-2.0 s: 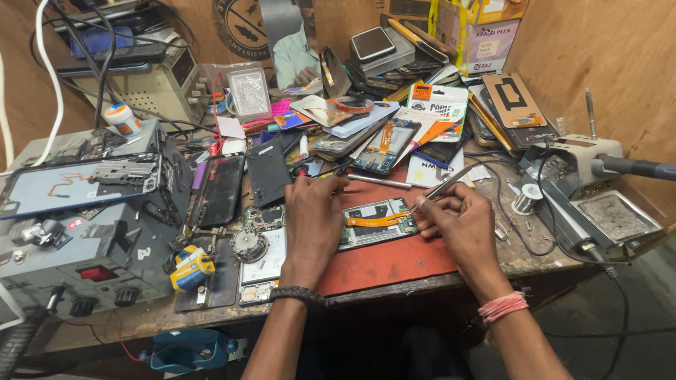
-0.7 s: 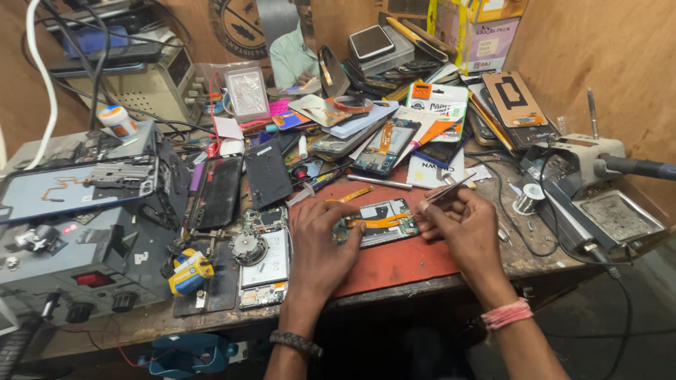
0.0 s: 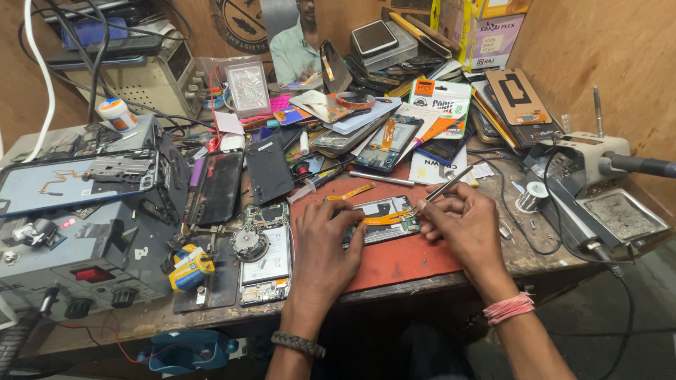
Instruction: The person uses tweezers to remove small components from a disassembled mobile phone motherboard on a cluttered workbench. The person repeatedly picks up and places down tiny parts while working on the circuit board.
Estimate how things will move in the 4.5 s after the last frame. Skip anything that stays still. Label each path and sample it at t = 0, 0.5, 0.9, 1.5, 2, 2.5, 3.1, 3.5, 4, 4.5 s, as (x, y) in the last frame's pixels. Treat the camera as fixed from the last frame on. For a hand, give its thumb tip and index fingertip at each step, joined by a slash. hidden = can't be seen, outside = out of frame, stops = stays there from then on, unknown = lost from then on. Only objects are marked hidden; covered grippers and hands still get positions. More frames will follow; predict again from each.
metal tweezers: (443, 189) (444, 190) (444, 193) (444, 194) (443, 193) (449, 193) (456, 190) stops
wide orange flex cable: (383, 220) (384, 221) (382, 221) (384, 221) (384, 216) (383, 217) (383, 216) (381, 212) (354, 197) (345, 187)
left hand: (363, 228)/(361, 218) (363, 229)/(361, 219) (362, 230)/(357, 211) (362, 228)/(356, 216) (360, 219)/(351, 215) (359, 219)/(348, 215) (361, 222)/(352, 216) (356, 214)/(347, 210) (330, 204)/(325, 202) (327, 203)/(322, 197)
right hand: (422, 203)/(430, 205) (423, 202)/(431, 203) (425, 202)/(433, 202) (429, 200)/(436, 192) (429, 200)/(439, 197) stops

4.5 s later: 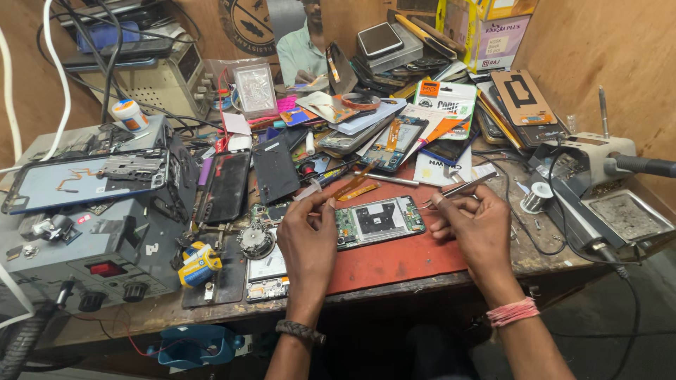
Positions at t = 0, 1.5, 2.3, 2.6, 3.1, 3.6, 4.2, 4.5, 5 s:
metal tweezers: (459, 189) (429, 194) (421, 202) (422, 186) (456, 166) (433, 185) (427, 192) (418, 199) (410, 207)
left hand: (331, 202)/(327, 195) (312, 215)/(321, 194) (317, 213)/(324, 197) (331, 217)/(328, 204) (379, 242)/(348, 196) (389, 250)/(362, 195) (372, 255)/(361, 185) (369, 255)/(352, 181) (364, 243)/(351, 189)
right hand: (437, 197)/(445, 195) (423, 203)/(434, 195) (426, 212)/(435, 203) (433, 207)/(437, 195) (455, 192)/(451, 178) (440, 178)/(413, 179) (419, 192)/(404, 192) (396, 216)/(398, 204) (391, 217)/(388, 211)

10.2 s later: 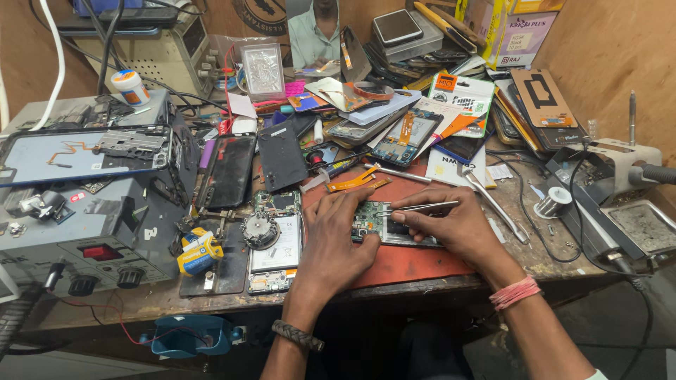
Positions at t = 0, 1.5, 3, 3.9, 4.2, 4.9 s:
left hand: (372, 237)/(368, 190) (372, 236)/(368, 190) (362, 228)/(358, 183) stops
right hand: (400, 219)/(397, 209) (402, 209)/(394, 203) (402, 206)/(398, 198) (394, 207)/(392, 202) stops

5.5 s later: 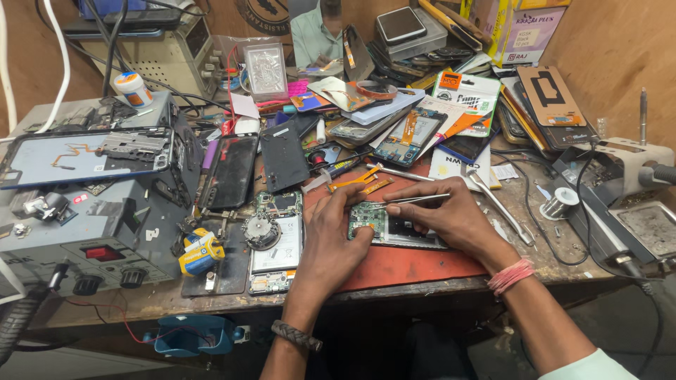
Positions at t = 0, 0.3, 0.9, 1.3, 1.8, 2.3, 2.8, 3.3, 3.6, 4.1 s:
left hand: (365, 228)/(359, 186) (365, 227)/(358, 186) (365, 228)/(358, 186) (365, 227)/(358, 186) (348, 222)/(354, 176) (337, 219)/(353, 176) (340, 222)/(353, 178) stops

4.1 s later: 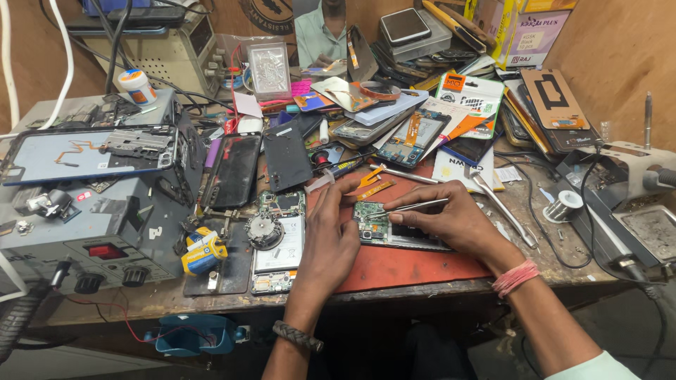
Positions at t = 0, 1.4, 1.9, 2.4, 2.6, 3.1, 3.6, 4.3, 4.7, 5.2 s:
left hand: (348, 225)/(355, 181) (343, 224)/(357, 183) (344, 223)/(356, 182) (343, 220)/(356, 182) (344, 219)/(357, 184) (345, 220)/(357, 183) (344, 221)/(357, 184) (344, 221)/(357, 184) (364, 220)/(356, 185) (364, 216)/(356, 187)
right hand: (395, 221)/(389, 210) (394, 221)/(389, 210) (395, 217)/(391, 205) (397, 226)/(389, 211) (396, 229)/(388, 214) (396, 229)/(388, 215) (398, 224)/(394, 212) (398, 223)/(395, 212) (402, 210)/(402, 203) (402, 211)/(402, 203)

